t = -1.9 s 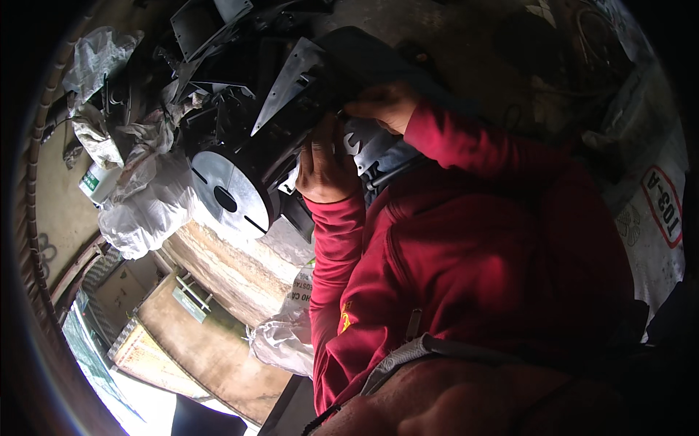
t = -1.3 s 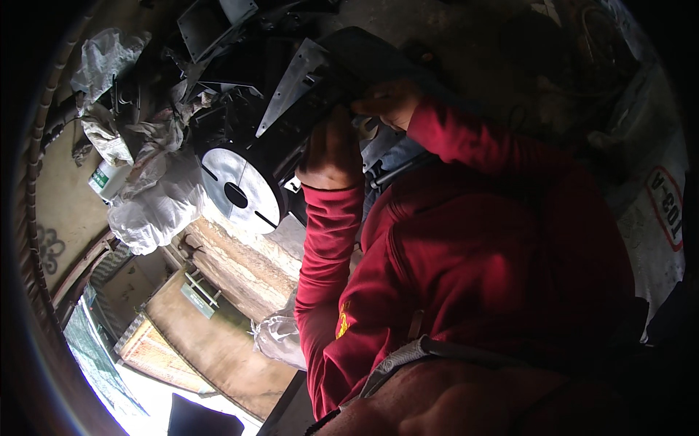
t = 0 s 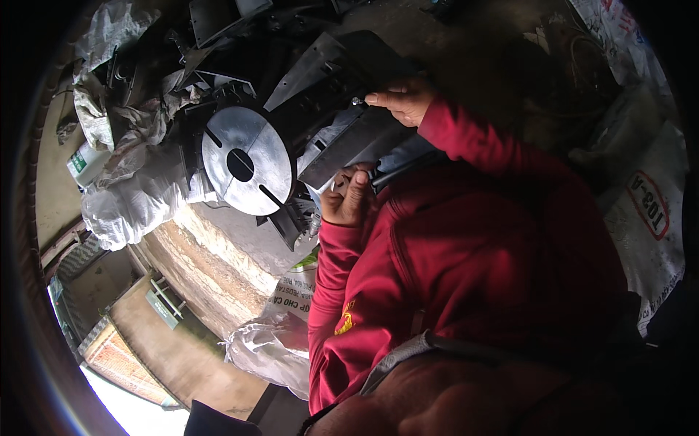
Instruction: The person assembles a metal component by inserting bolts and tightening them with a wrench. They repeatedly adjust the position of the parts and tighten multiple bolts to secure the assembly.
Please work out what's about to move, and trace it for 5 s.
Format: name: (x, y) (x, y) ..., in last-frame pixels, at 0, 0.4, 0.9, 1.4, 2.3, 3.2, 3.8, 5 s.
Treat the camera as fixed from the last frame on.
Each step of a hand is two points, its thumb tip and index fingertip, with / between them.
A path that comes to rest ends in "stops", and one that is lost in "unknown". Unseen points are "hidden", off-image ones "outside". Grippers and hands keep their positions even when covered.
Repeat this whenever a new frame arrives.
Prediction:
black metal stand with slotted disc: (293, 126) (296, 123) (292, 126) (295, 128) (288, 127) (293, 123) (297, 126) (304, 107)
silver combination wrench: (352, 180) (344, 159) hidden hidden hidden hidden (364, 105) (379, 103)
left hand: (363, 179)/(363, 166) (348, 178)/(328, 145) (339, 149)/(336, 107) (334, 140)/(344, 103) (333, 144)/(333, 109) (339, 143)/(336, 108) (368, 106)/(352, 105) (373, 109)/(366, 94)
right hand: (370, 99)/(386, 107) (369, 99)/(396, 103) (364, 98)/(376, 106) (368, 101)/(376, 105) (365, 99)/(369, 104) (369, 97)/(372, 100) (374, 98)/(374, 103) (387, 82)/(400, 92)

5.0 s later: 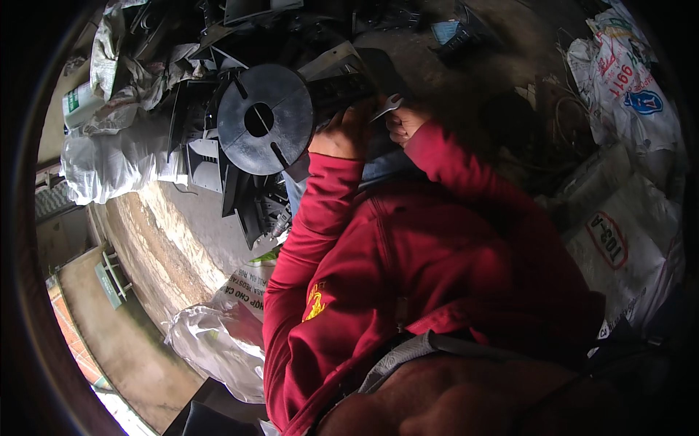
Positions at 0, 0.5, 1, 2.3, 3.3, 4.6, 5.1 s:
black metal stand with slotted disc: (308, 102) (306, 107) (299, 110) (301, 110) (299, 115) (302, 119) (302, 121)
silver combination wrench: (375, 114) (372, 117) (368, 122) (372, 120) (362, 163) (385, 157) (345, 172)
left hand: (367, 119)/(365, 104) (368, 116)/(361, 107) (363, 118)/(356, 108) (360, 118)/(357, 106) (354, 148)/(370, 160) (376, 140)/(391, 156) (345, 154)/(351, 171)
right hand: (385, 99)/(394, 111) (385, 101)/(397, 117) (378, 103)/(392, 122) (376, 103)/(388, 121) (368, 114)/(373, 131) (375, 116)/(379, 133) (373, 118)/(391, 134)

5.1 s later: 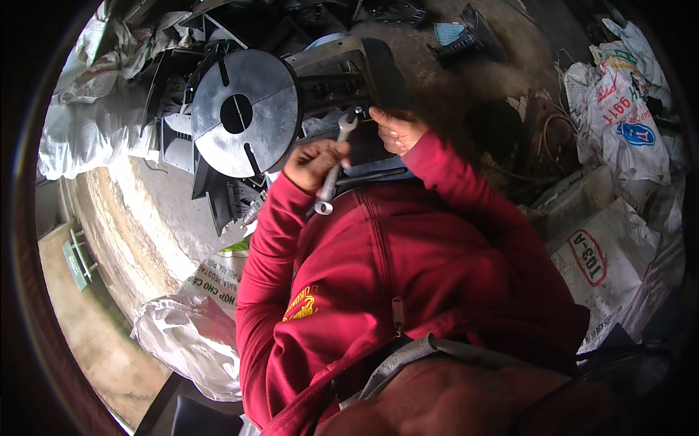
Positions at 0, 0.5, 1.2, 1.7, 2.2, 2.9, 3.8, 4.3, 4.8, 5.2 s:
silver combination wrench: (336, 163) (381, 147) (376, 155) (386, 150) (333, 161) (348, 159) (375, 158) (352, 170) (377, 157) (393, 147)
left hand: (339, 144)/(342, 164) (376, 131)/(388, 145) (371, 131)/(380, 152) (375, 129)/(388, 148) (338, 139)/(342, 159) (345, 130)/(357, 148) (368, 137)/(379, 157) (353, 147)/(356, 168) (369, 139)/(377, 155) (371, 129)/(388, 144)
right hand: (374, 109)/(389, 129) (374, 109)/(371, 130) (378, 114)/(382, 135) (375, 109)/(372, 132) (372, 109)/(392, 125) (375, 110)/(383, 127) (370, 113)/(365, 123) stops

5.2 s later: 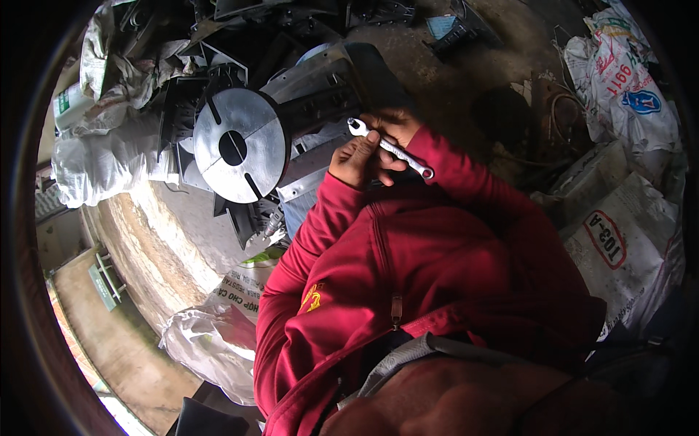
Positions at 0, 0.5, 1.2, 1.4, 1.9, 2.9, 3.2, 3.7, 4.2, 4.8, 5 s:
silver combination wrench: (391, 148) (348, 165) (345, 165) (337, 177) (384, 150) (342, 170) (356, 196) (380, 158) (386, 145) (358, 167) (378, 157)
left hand: (368, 133)/(386, 145) (347, 140)/(351, 160) (343, 146)/(351, 156) (333, 160)/(338, 176) (369, 136)/(377, 150) (332, 141)/(344, 153) (355, 195)/(360, 199) (375, 148)/(387, 156) (371, 134)/(388, 138) (356, 156)/(365, 167) (370, 148)/(380, 159)

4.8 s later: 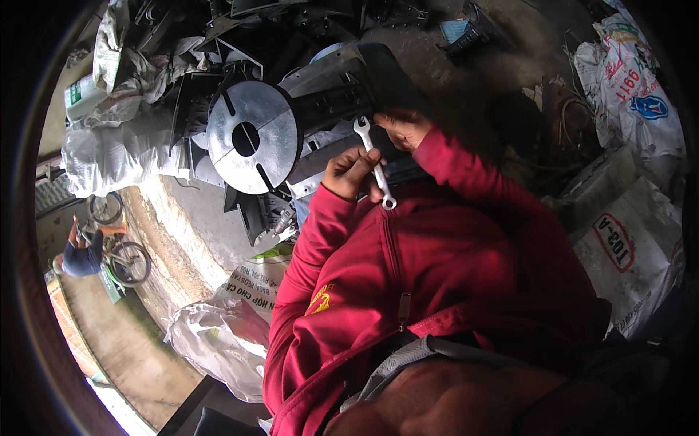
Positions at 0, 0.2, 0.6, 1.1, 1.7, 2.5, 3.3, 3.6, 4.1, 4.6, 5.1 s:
silver combination wrench: (375, 163) (394, 154) (346, 166) (400, 149) (373, 166) (387, 161) (356, 174) (378, 167) (388, 161) (403, 147) (336, 170)
left hand: (373, 153)/(382, 164) (387, 145)/(396, 156) (346, 151)/(353, 158) (388, 136)/(400, 146) (368, 151)/(377, 162) (379, 146)/(386, 157) (355, 154)/(362, 166) (369, 149)/(378, 160) (378, 143)/(387, 154) (385, 131)/(401, 140) (337, 149)/(347, 161)

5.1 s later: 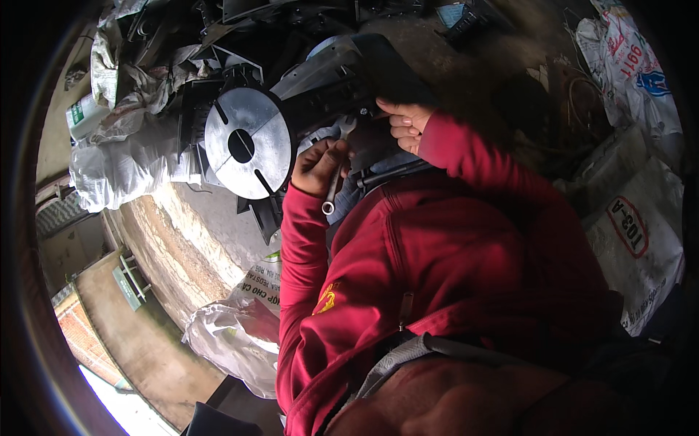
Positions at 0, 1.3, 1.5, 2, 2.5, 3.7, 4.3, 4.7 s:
black metal stand with slotted disc: (296, 114) (311, 110) (312, 108) (311, 105) (309, 105) (313, 103) (300, 112) (301, 110)
silver combination wrench: (337, 166) (403, 136) (389, 148) (388, 156) (387, 145) (382, 178) (298, 168) hidden
left hand: (336, 144)/(348, 155) (387, 119)/(407, 126) (379, 127)/(397, 138) (382, 139)/(390, 148) (374, 123)/(388, 130) (382, 181)/(384, 163) (316, 155)/(304, 149) (313, 145)/(301, 135)
right hand: (383, 97)/(392, 116) (384, 93)/(403, 118) (387, 89)/(410, 114) (384, 89)/(405, 112) (387, 95)/(404, 114) (377, 116)/(357, 169) (343, 149)/(340, 139) (328, 143)/(320, 133)

